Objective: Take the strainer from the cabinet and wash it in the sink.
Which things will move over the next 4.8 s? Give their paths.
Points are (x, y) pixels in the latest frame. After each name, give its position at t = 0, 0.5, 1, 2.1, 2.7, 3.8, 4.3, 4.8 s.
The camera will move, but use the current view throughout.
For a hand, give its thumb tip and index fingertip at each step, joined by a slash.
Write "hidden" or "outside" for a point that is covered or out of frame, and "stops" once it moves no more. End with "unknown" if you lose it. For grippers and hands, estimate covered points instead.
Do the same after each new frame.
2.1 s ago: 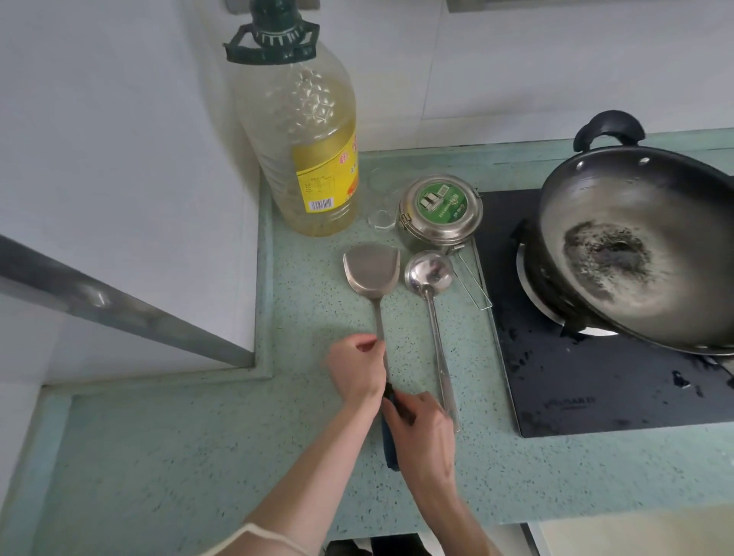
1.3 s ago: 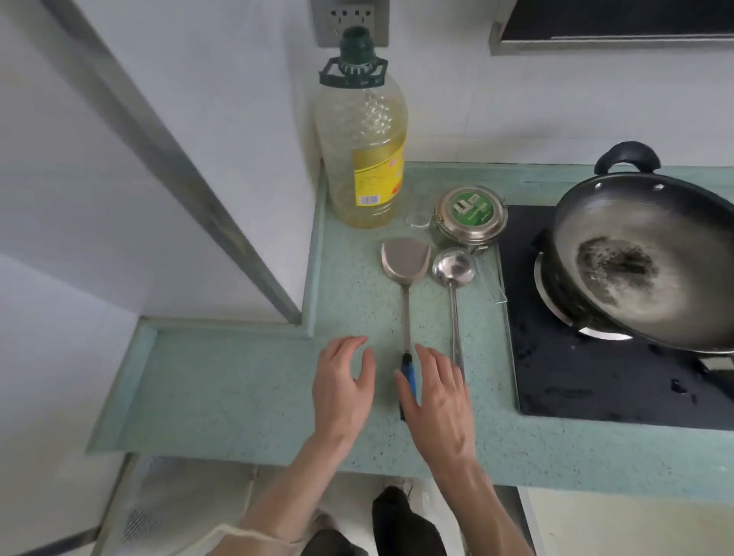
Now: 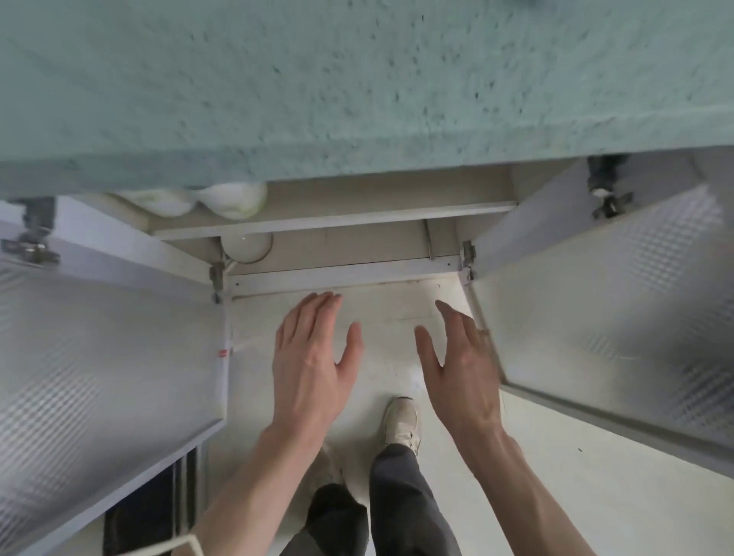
all-steel spatula: (428, 238) (428, 238) (420, 219) (393, 357) hidden hidden hidden hidden
left hand: (348, 322)/(336, 299) (378, 286)/(370, 271) (377, 265)/(371, 256) (378, 352)/(384, 354) (711, 469)/(663, 448) unknown
right hand: (424, 330)/(441, 307) (420, 284)/(433, 274) (425, 240)/(430, 236) (439, 396)/(439, 423) outside unknown

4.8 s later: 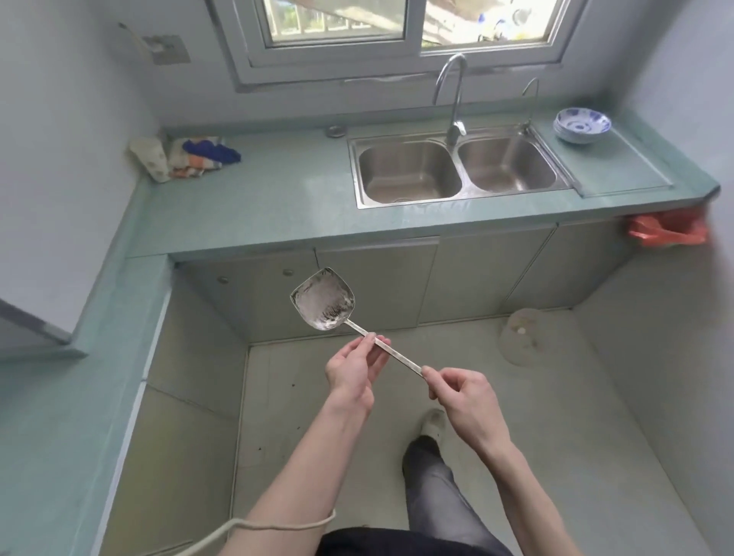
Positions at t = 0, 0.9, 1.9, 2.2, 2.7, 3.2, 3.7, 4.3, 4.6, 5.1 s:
all-steel spatula: (373, 339) (441, 180) (447, 157) (445, 156) (453, 161) (458, 151) (458, 137) (467, 120) stops
left hand: (377, 338)/(369, 337) (442, 183)/(436, 192) (447, 152)/(443, 159) (441, 151)/(437, 158) (450, 156)/(447, 163) (455, 149)/(455, 150) (434, 140)/(428, 148) (426, 125)/(425, 130) (432, 133)/(432, 131) (426, 142)/(412, 130)
right hand: (424, 368)/(439, 404) (474, 186)/(481, 204) (481, 139)/(482, 143) (462, 122)/(467, 136) (455, 123)/(455, 129) (465, 122)/(466, 133) (477, 121)/(489, 132) (489, 103)/(501, 117) (495, 104)/(506, 118) (491, 112)/(501, 125)

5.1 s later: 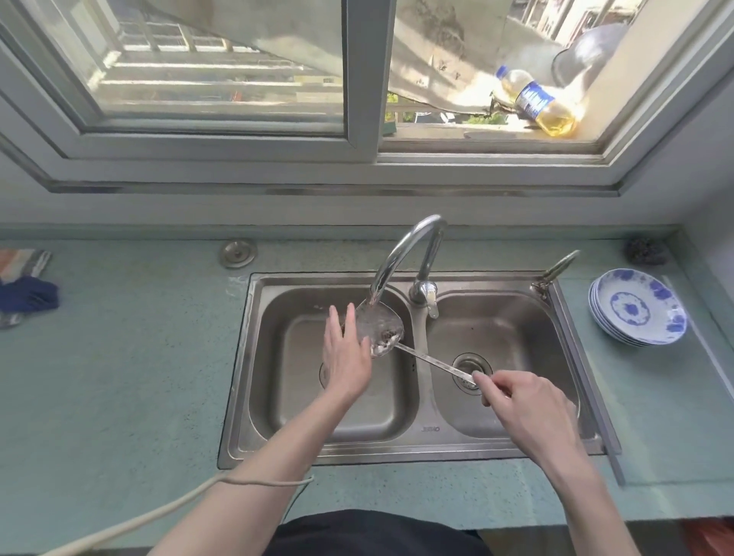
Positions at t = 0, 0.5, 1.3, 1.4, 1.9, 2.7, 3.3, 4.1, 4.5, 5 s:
all-steel spatula: (434, 361) (426, 370) (425, 362) (420, 357) (425, 356) (410, 357) (410, 363) (427, 363) (426, 364) (380, 321)
left hand: (363, 338)/(345, 306) (367, 372)/(368, 325) (369, 346)/(365, 300) (382, 361)/(379, 316) (397, 367)/(388, 319) (390, 354)/(381, 308) (363, 324)/(320, 289) (369, 323)/(370, 322) (358, 315)/(346, 306) (349, 292)/(361, 294)
right hand: (476, 372)/(491, 406) (465, 378)/(479, 413) (466, 372)/(476, 409) (462, 368)/(472, 404) (466, 368)/(476, 402) (440, 361)/(443, 392) (448, 379)/(454, 409) (467, 381)/(468, 407) (466, 379)/(468, 400) (427, 348)/(432, 376)

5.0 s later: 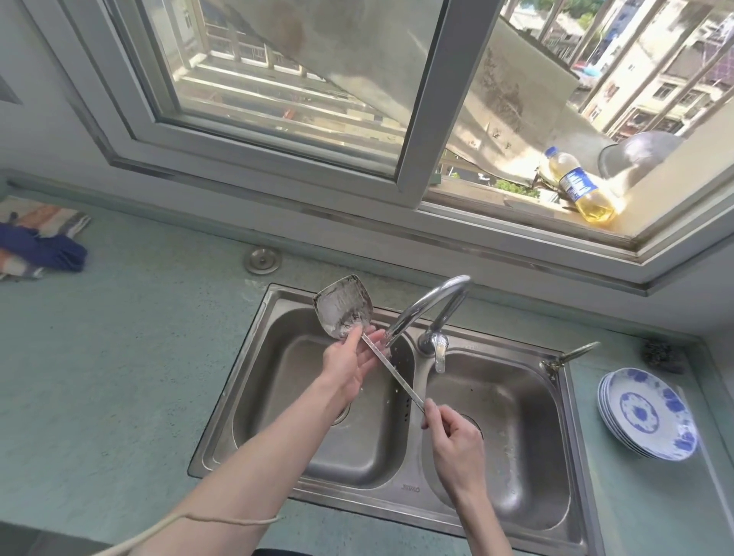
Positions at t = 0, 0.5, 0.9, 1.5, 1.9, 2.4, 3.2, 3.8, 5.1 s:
all-steel spatula: (388, 365) (382, 361) (381, 359) (379, 345) (373, 345) (367, 341) (370, 332) (367, 335) (362, 327)
left hand: (363, 328)/(374, 332) (377, 333)/(384, 339) (359, 317)/(373, 326) (394, 351)/(399, 354) (376, 332)/(382, 335) (361, 322)/(366, 325) (397, 358)/(396, 353) (389, 352)/(392, 351) (377, 333)/(377, 339)
right hand: (428, 404)/(428, 435) (414, 398)/(415, 430) (415, 395)/(417, 429) (407, 373)/(403, 401) (410, 372)/(402, 407) (407, 379)/(399, 405) (399, 356)/(379, 368) (402, 361)/(389, 386) (387, 347)/(380, 367)

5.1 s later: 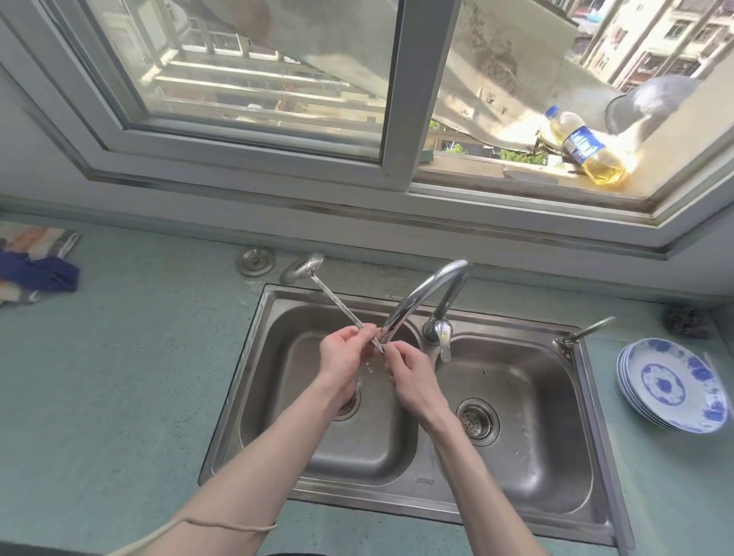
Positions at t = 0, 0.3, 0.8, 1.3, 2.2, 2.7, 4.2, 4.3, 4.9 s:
all-steel spatula: (358, 323) (379, 337) (396, 374) (399, 382) (426, 397) (423, 398) (414, 398) (415, 397) (400, 395)
left hand: (375, 329)/(376, 334) (371, 319)/(376, 325) (377, 334)/(378, 338) (376, 339)/(378, 342) (365, 342)/(354, 333) (392, 341)/(385, 328) (371, 330)/(365, 318) (393, 350)/(388, 338) (364, 339)/(318, 329)
right hand: (386, 343)/(380, 365) (410, 377)/(399, 388) (408, 387)/(412, 413) (413, 396)/(414, 423) (464, 415)/(472, 445) (460, 421)/(471, 449) (437, 404)/(441, 444) (433, 399)/(437, 438) (423, 399)/(423, 441)

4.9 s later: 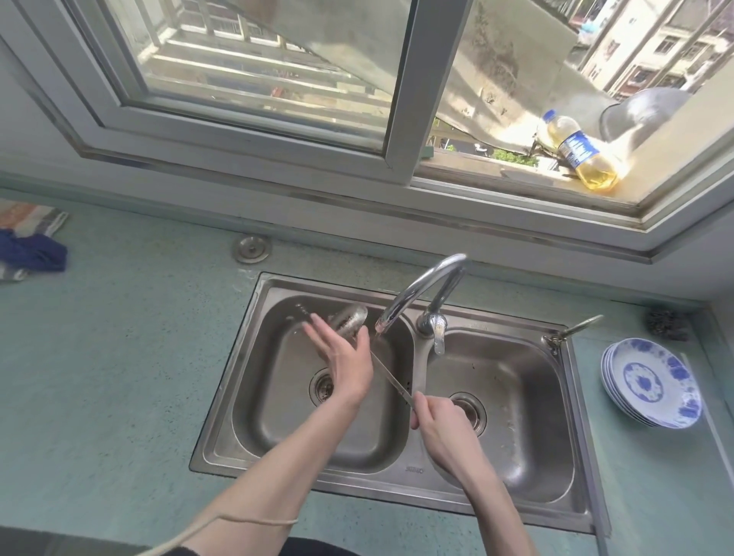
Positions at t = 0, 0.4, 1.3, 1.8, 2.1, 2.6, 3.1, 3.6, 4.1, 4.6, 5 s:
all-steel spatula: (396, 384) (390, 376) (385, 353) (369, 328) (361, 332) (352, 315) (353, 319) (329, 301) (324, 309) (303, 304) (342, 331)
left hand: (360, 329)/(314, 318) (354, 329)/(325, 341) (358, 301)/(368, 304) (399, 350)/(403, 350) (351, 312)/(356, 314) (386, 334)/(383, 332) (355, 312)/(355, 314) (338, 304)/(334, 296) (334, 312)/(329, 306) (313, 305)/(312, 302) (333, 323)/(332, 324)
right hand: (418, 389)/(417, 429) (412, 380)/(413, 420) (408, 386)/(405, 410) (404, 345)/(406, 377) (400, 354)/(396, 376) (394, 338)/(388, 358) (393, 345)/(388, 361) (364, 328)/(362, 325) (364, 329)/(360, 333) (356, 326)/(352, 326) (393, 362)/(388, 363)

